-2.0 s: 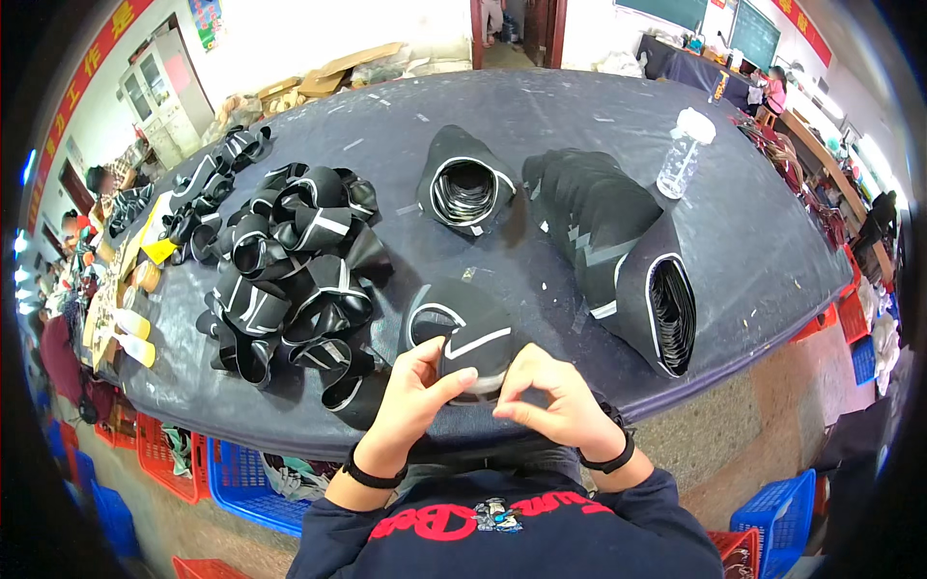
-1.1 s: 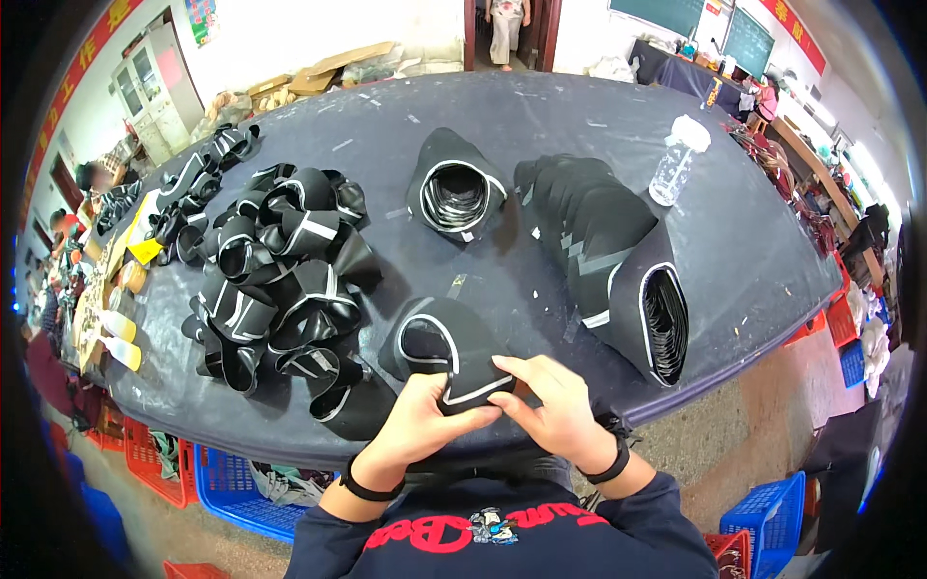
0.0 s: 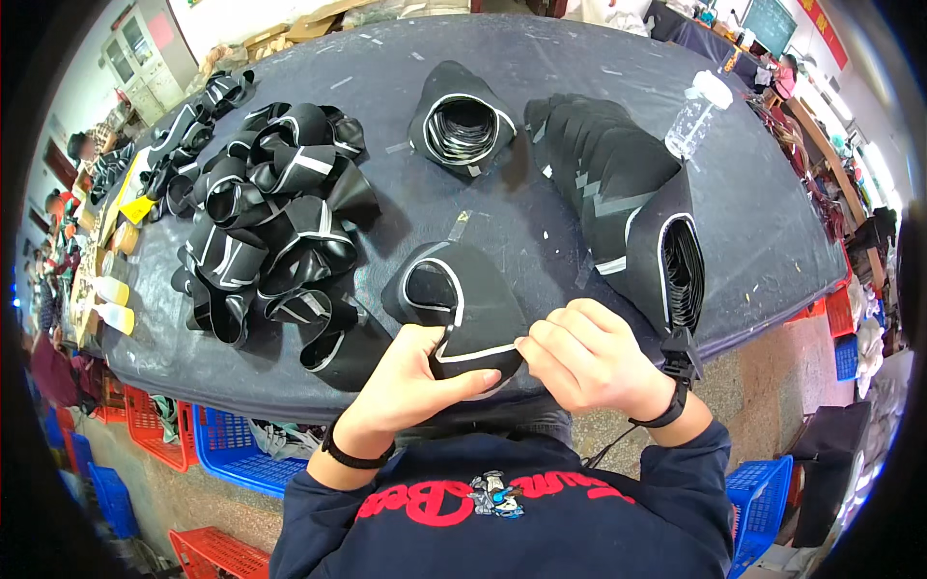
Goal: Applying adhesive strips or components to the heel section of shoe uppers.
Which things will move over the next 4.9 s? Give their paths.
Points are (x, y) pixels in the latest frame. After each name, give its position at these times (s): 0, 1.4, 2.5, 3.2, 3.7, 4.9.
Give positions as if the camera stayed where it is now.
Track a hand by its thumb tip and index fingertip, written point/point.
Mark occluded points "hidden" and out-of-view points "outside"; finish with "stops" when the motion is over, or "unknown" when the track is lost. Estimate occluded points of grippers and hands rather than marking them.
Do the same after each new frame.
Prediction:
black shoe upper with white trim: (458, 310) (425, 251) (427, 246) (427, 243) (424, 260) (444, 292)
left hand: (495, 379)/(496, 351) (440, 261)/(445, 310) (470, 300)/(458, 317) (455, 276)/(449, 287) (436, 278)/(433, 298) (472, 318)/(450, 269)
right hand: (542, 359)/(532, 337) (482, 370)/(486, 354) (485, 349)/(489, 336) (481, 341)/(484, 329) (480, 343)/(481, 329) (514, 327)/(507, 309)

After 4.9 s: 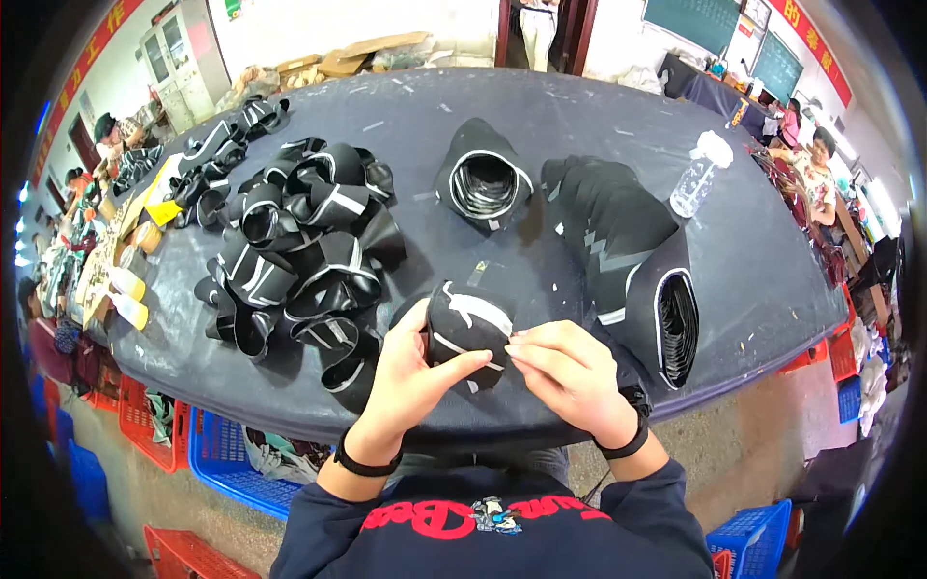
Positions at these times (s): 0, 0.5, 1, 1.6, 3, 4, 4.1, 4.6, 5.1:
black shoe upper with white trim: (463, 330) (467, 336) (477, 353) (481, 359) (482, 331) (484, 339) stops
left hand: (487, 354)/(470, 311) (489, 355)/(477, 319) (492, 403)/(504, 383) (499, 407)/(514, 371) (509, 372)/(497, 334) (511, 375)/(512, 362) (510, 379)/(512, 367) (509, 385)/(511, 378) (491, 361)/(485, 353)
right hand: (522, 364)/(518, 347) (518, 374)/(519, 360) (532, 403)/(536, 402) (541, 346)/(549, 333) (526, 390)/(529, 366) (561, 375)/(551, 355) (570, 376)/(559, 344) (531, 364)/(529, 340) (516, 381)/(520, 367)

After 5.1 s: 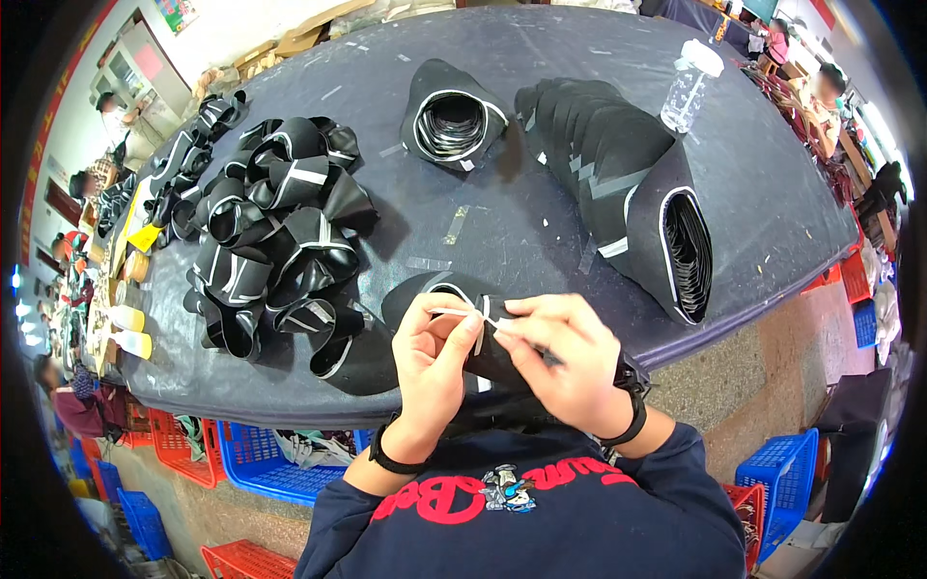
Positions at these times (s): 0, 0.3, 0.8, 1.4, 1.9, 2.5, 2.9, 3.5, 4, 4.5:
black shoe upper with white trim: (463, 298) (463, 292) (459, 290) (456, 294) (459, 286) (452, 282) (453, 282) (469, 304) (468, 304) (487, 352)
left hand: (477, 320)/(468, 312) (477, 316)/(470, 309) (487, 313)/(478, 309) (485, 314)/(478, 306) (484, 314)/(477, 309) (494, 304)/(488, 305) (494, 304)/(488, 304) (501, 370)/(472, 348) (503, 379)/(486, 366) (486, 409)/(463, 396)
right hand: (508, 339)/(509, 323) (501, 363)/(498, 348) (511, 332)/(538, 279) (522, 313)/(527, 288) (509, 342)/(508, 330) (515, 344)/(514, 328) (515, 354)/(514, 337) (517, 359)/(520, 341) (506, 341)/(517, 339) (504, 344)/(502, 337)

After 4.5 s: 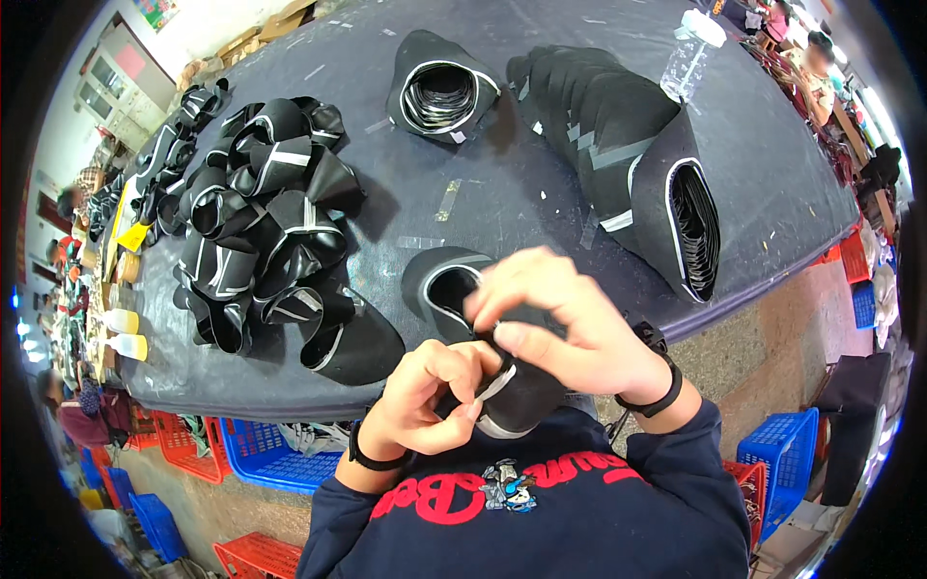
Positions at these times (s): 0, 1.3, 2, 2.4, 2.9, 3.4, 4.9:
black shoe upper with white trim: (485, 340) (487, 336) (500, 365) (431, 40) (451, 94) (452, 80) (437, 92)
left hand: (486, 401)/(460, 389) (475, 384)/(481, 401) (504, 498)/(488, 472) (392, 42)/(389, 36) (454, 183)/(455, 144) (449, 173)/(462, 90) (491, 93)/(482, 84)
right hand: (503, 331)/(501, 323) (504, 408)/(517, 399) (563, 457)/(566, 447) (566, 310)/(565, 269) (566, 312)/(564, 273) unknown

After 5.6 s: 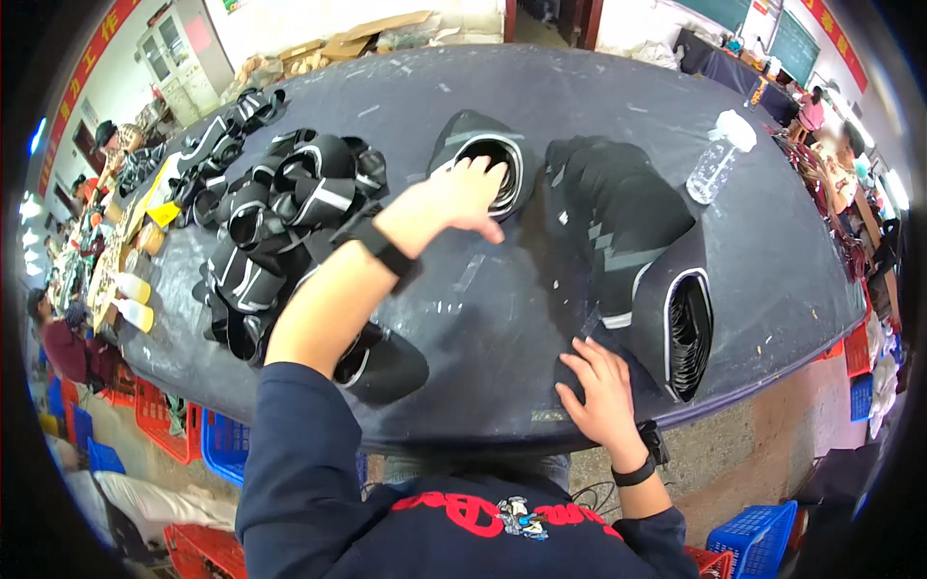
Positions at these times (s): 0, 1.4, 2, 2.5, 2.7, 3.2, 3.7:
black shoe upper with white trim: (382, 365) (463, 437) (407, 399) (426, 396) (477, 437) (482, 437) (490, 479)
left hand: (492, 235)/(499, 165) (439, 478)/(446, 446) (354, 369)/(378, 344) (396, 386)/(365, 365) (445, 427)/(428, 419) (436, 416)/(449, 387) (450, 397)/(468, 457)
right hand: (564, 390)/(568, 359) (485, 438)/(483, 395) (475, 495)/(445, 488) (487, 464)/(501, 420) (477, 420)/(479, 394) (508, 426)/(488, 420) (533, 450)/(517, 441)

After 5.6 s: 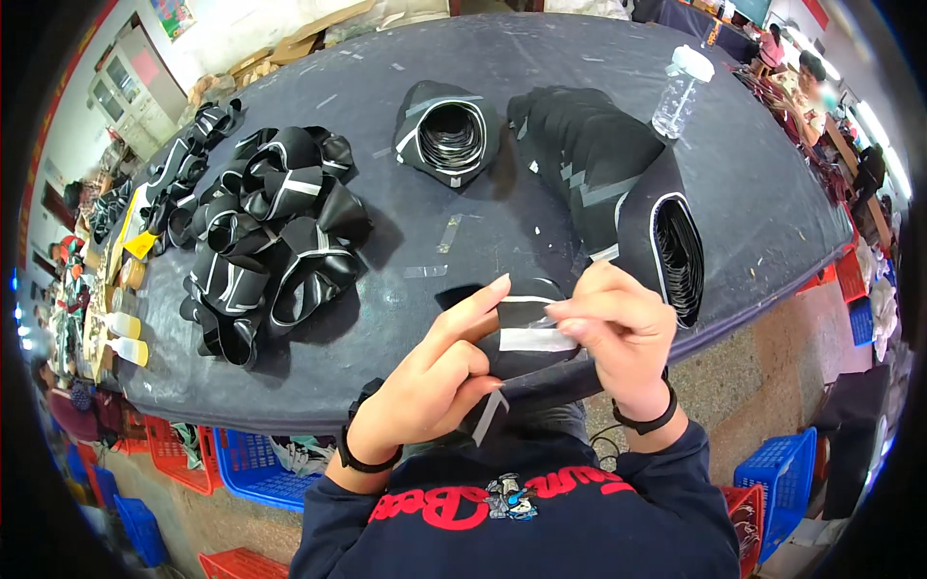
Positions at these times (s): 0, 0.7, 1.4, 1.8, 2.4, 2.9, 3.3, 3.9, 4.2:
black shoe upper with white trim: (524, 336) (512, 317) (438, 327) (457, 321) (464, 303) (438, 260) stops
left hand: (497, 374)/(476, 370) (449, 326)/(422, 294) (441, 396)/(454, 364) (466, 391)/(471, 372) (487, 384)/(478, 374) (454, 305)/(474, 307) (430, 274)/(459, 286) (456, 287)/(446, 324) (462, 298)/(462, 323)
right hand: (560, 326)/(556, 303) (524, 336)/(504, 295) (521, 362)/(516, 336) (528, 372)/(508, 342) (520, 349)/(516, 332) (504, 359)/(504, 345) (473, 372)/(470, 371) (490, 351)/(489, 348) (494, 350)/(493, 346)

